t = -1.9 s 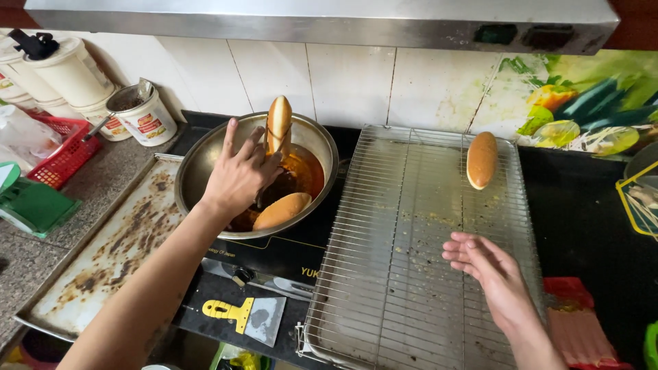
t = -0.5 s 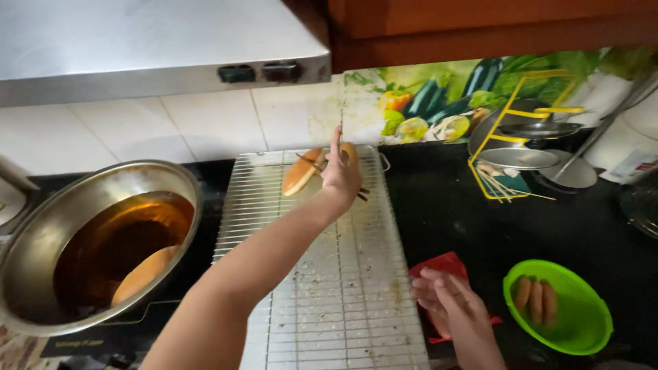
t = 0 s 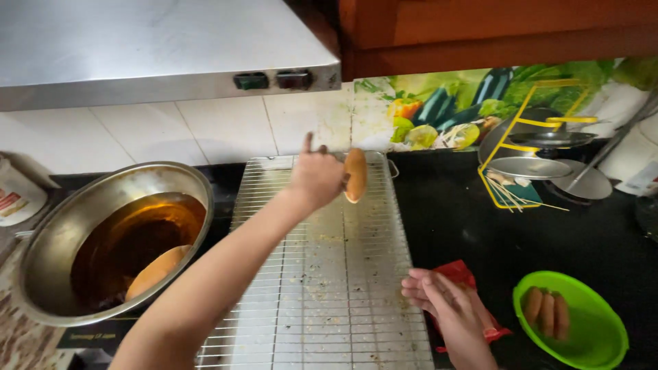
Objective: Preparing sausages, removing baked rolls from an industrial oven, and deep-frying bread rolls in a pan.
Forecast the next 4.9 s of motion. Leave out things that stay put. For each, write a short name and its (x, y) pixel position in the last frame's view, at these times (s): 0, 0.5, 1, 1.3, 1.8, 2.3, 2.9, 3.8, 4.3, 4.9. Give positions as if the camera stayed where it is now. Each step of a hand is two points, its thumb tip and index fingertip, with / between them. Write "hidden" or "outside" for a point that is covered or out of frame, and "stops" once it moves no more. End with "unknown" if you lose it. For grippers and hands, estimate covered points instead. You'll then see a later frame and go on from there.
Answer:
golden bread roll: (157, 272) (157, 272) (157, 272) (157, 272) (150, 272) (141, 266) (138, 252) (129, 212) (141, 202) (143, 198)
pair of wooden chopsticks: (342, 180) (292, 203) (294, 203) (161, 198) (124, 258) (93, 256) (79, 250) (99, 226) (129, 211) (141, 213)
left hand: (337, 174)/(320, 177) (296, 195)/(295, 206) (292, 193)/(297, 202) (169, 195)/(175, 197) (127, 254)/(134, 255) (109, 252)/(116, 250) (87, 247)/(93, 246) (110, 221)/(116, 220) (146, 225)/(141, 222) (146, 226)/(138, 219)
right hand: (427, 279)/(411, 275) (384, 266)/(369, 263) (385, 266)/(370, 262) (361, 257)/(348, 255) (303, 253)/(292, 252) (303, 258)/(295, 256) (299, 259)/(292, 259) (312, 258)/(304, 257) (324, 263)/(315, 260) (334, 264)/(325, 259)

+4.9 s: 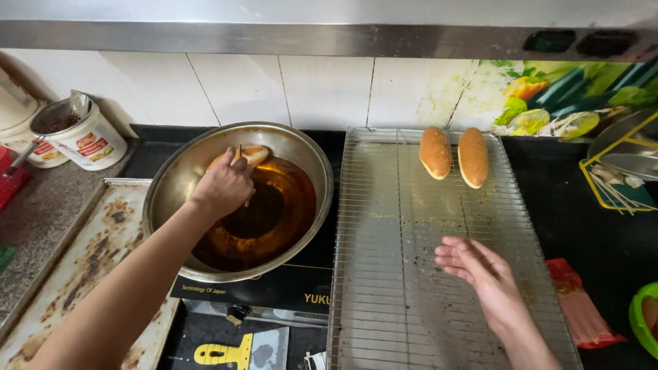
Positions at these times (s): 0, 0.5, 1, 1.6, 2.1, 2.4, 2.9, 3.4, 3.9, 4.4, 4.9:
golden bread roll: (243, 157) (245, 146) (244, 129) (242, 141) (239, 143) (236, 143) (235, 143) (233, 143) (232, 143) (230, 142) (235, 142)
pair of wooden chopsticks: (243, 173) (232, 167) (232, 166) (234, 183) (231, 183) (229, 183) (228, 183) (227, 184) (227, 185) (225, 185) (231, 185)
left hand: (248, 186)/(238, 178) (233, 179)/(240, 168) (233, 179)/(249, 155) (250, 194)/(244, 166) (249, 196)/(243, 167) (248, 196)/(243, 163) (246, 196)/(242, 162) (245, 195)/(243, 158) (246, 193)/(240, 163) (244, 193)/(238, 160) (250, 193)/(244, 161)

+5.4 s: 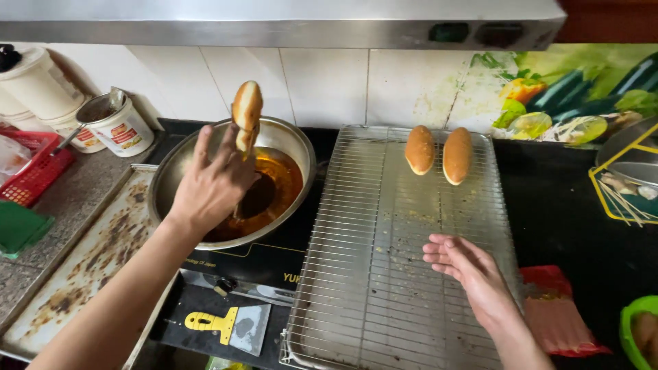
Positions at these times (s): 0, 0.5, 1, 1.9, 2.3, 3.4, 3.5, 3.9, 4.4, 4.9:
golden bread roll: (247, 115) (367, 133) (360, 150) (381, 151) stops
pair of wooden chopsticks: (240, 160) (385, 164) (401, 156) (356, 208) (356, 193) (98, 272) (50, 288) (143, 269) (184, 262) (187, 261)
left hand: (241, 169)/(253, 150) (380, 168)/(374, 163) (412, 155)/(396, 154) (354, 202)/(350, 207) (353, 188)/(353, 193) (113, 259)/(118, 234) (73, 281)/(70, 258) (173, 274)/(161, 260) (223, 277)/(197, 243) (167, 312)/(148, 278)
right hand: (451, 244)/(432, 241) (506, 263)/(484, 256) (528, 294)/(509, 287) (477, 262)/(456, 258) (484, 267)/(462, 259) (412, 234)/(394, 234) (393, 232)/(379, 231) (378, 242)/(368, 240) (466, 312)/(458, 311) outside

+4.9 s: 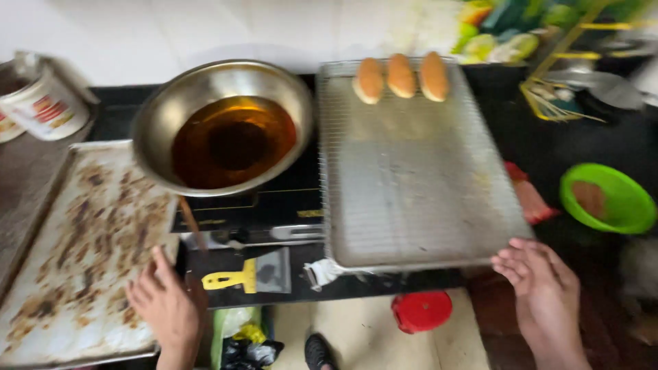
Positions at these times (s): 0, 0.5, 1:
left hand: (184, 279)/(157, 247) (466, 289)/(479, 266) outside
right hand: (530, 250)/(516, 244) outside outside

